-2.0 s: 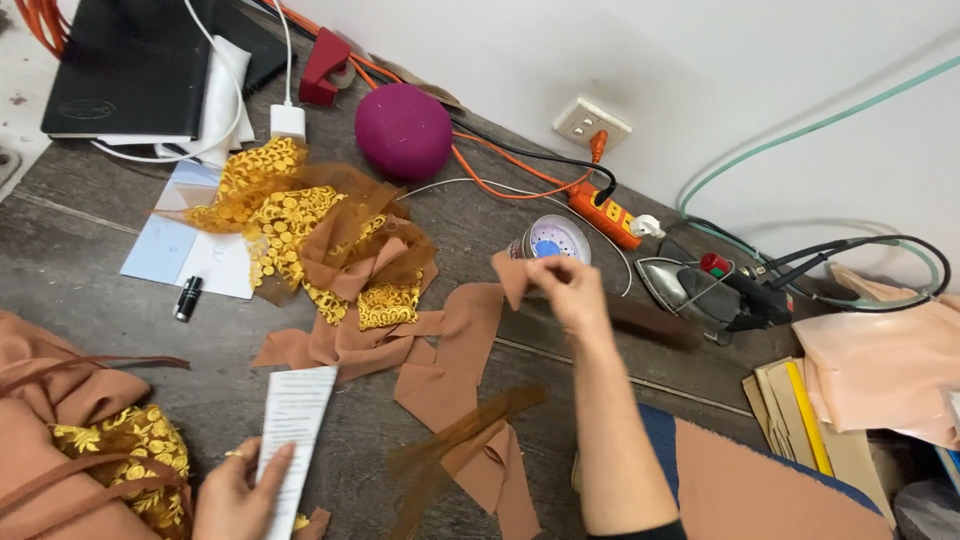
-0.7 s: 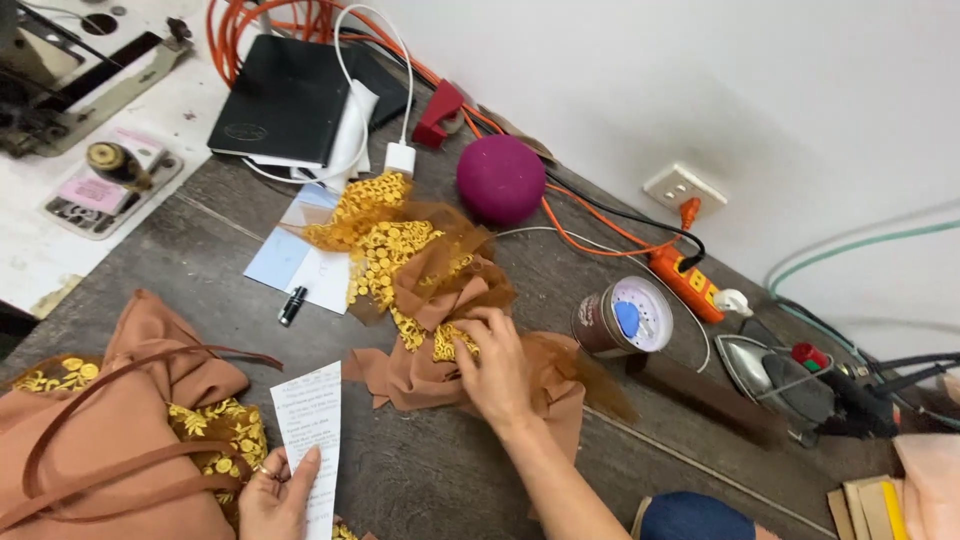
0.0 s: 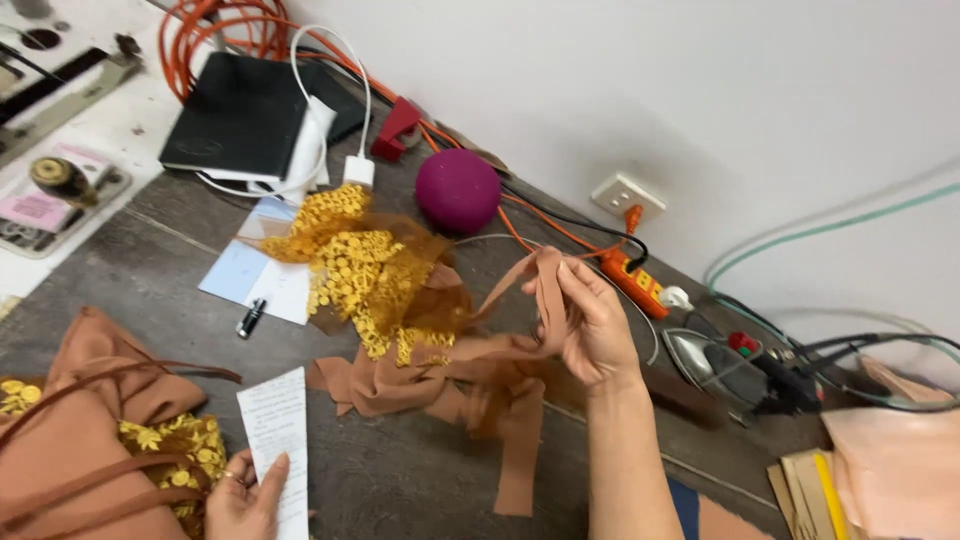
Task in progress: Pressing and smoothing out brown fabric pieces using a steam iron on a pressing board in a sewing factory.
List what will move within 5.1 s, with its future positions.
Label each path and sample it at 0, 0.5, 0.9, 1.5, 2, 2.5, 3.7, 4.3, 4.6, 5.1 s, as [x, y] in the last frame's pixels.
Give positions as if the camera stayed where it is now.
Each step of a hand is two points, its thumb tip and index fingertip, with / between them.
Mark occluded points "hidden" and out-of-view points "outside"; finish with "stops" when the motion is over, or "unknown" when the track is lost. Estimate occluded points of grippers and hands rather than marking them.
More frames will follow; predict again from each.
white paper strip with writing: [279, 442] [305, 486] [318, 490] [338, 467] stops
long irregular brown fabric piece: [442, 285] [442, 285] [442, 285] [442, 285] [442, 285] [442, 285] [474, 386] [551, 304] [607, 325] [685, 307]
curved brown fabric scrap: [543, 293] [488, 474] [474, 476] [480, 487] [465, 502] [427, 530] hidden hidden hidden hidden
yellow embroidered lace on brown tulle: [357, 267] [357, 267] [357, 267] [357, 267] [357, 267] [357, 267] [357, 267] [336, 254] [362, 295] [362, 295]
left hand: [281, 453]/[276, 452] [294, 466]/[286, 457] [300, 477]/[252, 438] [460, 480]/[477, 463] [420, 461]/[391, 495] [377, 451]/[373, 442] [436, 351]/[436, 339] [439, 274]/[453, 259] [530, 300]/[538, 243] [467, 264]/[463, 231]
right hand: [558, 270]/[547, 269] [522, 483]/[525, 483] [474, 518]/[479, 527] [508, 511]/[510, 503] outside/[539, 522] outside/[512, 527] [506, 365]/[492, 355] [714, 255]/[679, 266] [755, 238]/[710, 256] outside/[927, 284]

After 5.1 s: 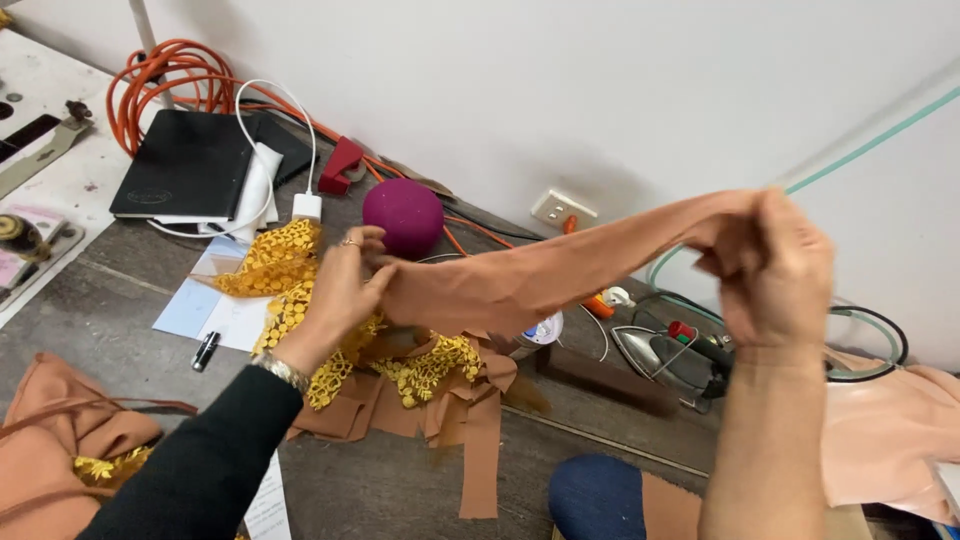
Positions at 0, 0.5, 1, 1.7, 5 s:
long irregular brown fabric piece: [555, 273] [578, 270] [506, 347] outside hidden
left hand: [398, 269]/[393, 241] [447, 330]/[471, 314] [467, 328]/[490, 325] [382, 421]/[376, 387] unknown
right hand: [762, 191]/[738, 235] [722, 207]/[699, 254] [563, 338]/[552, 312] outside/[618, 533] [707, 360]/[703, 352]

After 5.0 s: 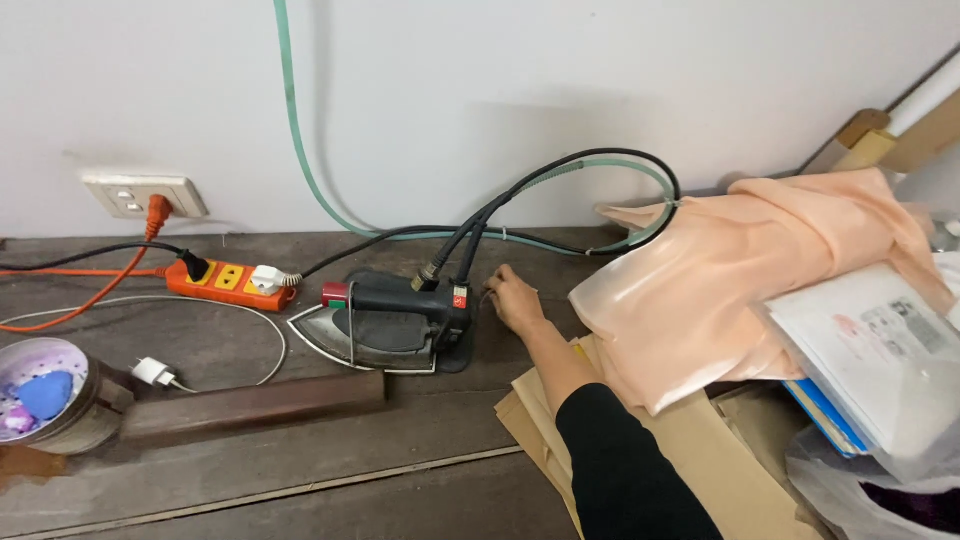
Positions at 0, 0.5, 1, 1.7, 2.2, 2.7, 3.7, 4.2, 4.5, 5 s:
small thin pale strip: [489, 291] [506, 337] outside hidden hidden outside hidden hidden hidden hidden
right hand: [494, 299]/[489, 290] [533, 325]/[530, 323] outside [471, 319]/[464, 283] [474, 307]/[459, 268] outside unknown

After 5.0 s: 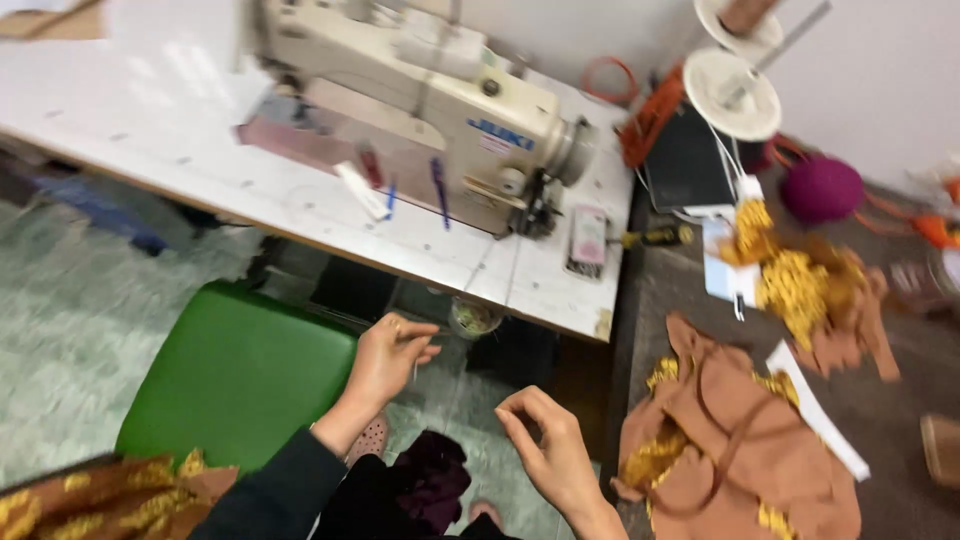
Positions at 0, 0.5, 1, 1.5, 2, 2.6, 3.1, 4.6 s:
left hand: [427, 336]/[434, 335] [460, 320]/[469, 314] [510, 304]/[506, 298] [859, 445]/[838, 444] outside outside outside [883, 514]/[873, 487]
right hand: [499, 412]/[499, 424] outside outside outside outside outside outside outside

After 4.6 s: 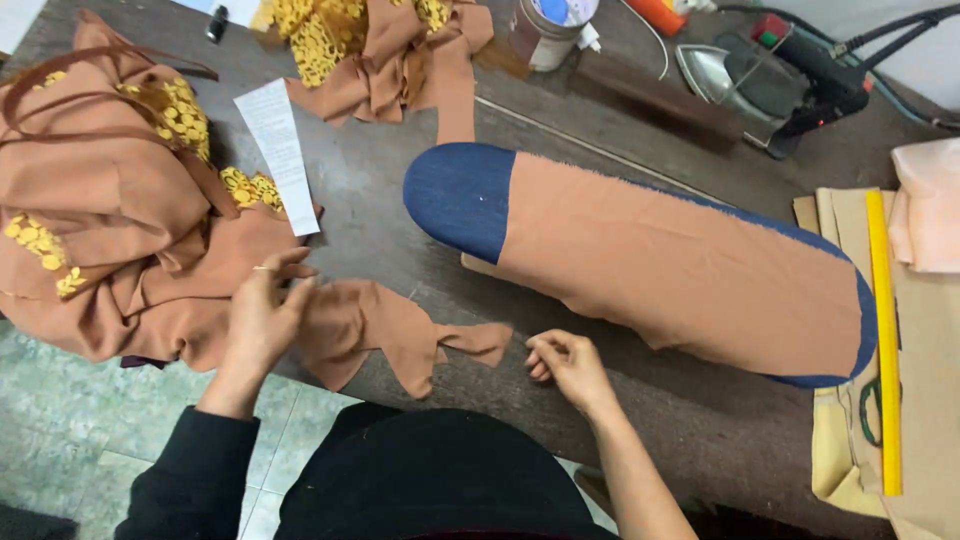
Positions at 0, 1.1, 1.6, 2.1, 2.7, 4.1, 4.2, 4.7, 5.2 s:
large rectangular brown fabric panel: [678, 270] [678, 270] [678, 270] [671, 255] [716, 267] [675, 269] [678, 276] [680, 269] [668, 279]
long irregular brown fabric piece: [387, 333] [417, 305] [521, 319] stops
left hand: [312, 285]/[310, 253] [341, 289]/[341, 286] unknown
right hand: [535, 342]/[527, 343] [505, 343]/[502, 345] [854, 352]/[830, 366] [868, 311]/[868, 324] [873, 291]/[863, 282] [931, 308]/[929, 289] [887, 290]/[908, 257] [813, 290]/[831, 251] [851, 292]/[859, 256]

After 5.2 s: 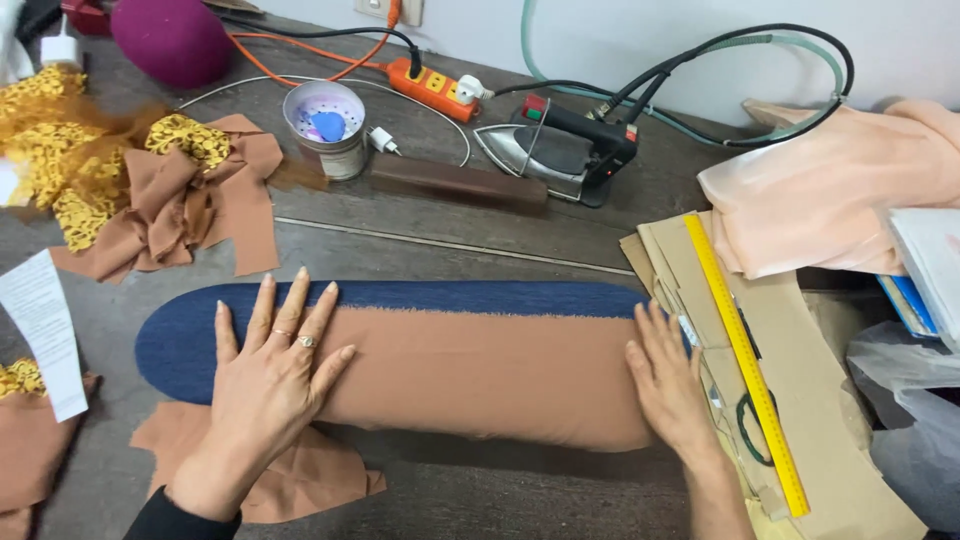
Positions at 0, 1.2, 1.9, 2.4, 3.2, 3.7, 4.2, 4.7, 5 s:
steam iron: [558, 150] [558, 150] [558, 150] [558, 150] [565, 152] [580, 148] [709, 206] [710, 385] [667, 385]
left hand: [351, 352]/[332, 287] [367, 331]/[338, 271] [365, 334]/[337, 274] [362, 338]/[337, 276] [308, 372]/[293, 319] [350, 345]/[336, 280] [357, 336]/[338, 277] [364, 334]/[339, 273] [309, 325]/[274, 271]
right hand: [630, 347]/[640, 303] [623, 343]/[634, 299] [623, 343]/[634, 299] [621, 344]/[635, 300] [596, 135]/[595, 113] [569, 116]/[585, 127] [725, 159]/[779, 200] [711, 368]/[746, 377] [656, 371]/[721, 384]

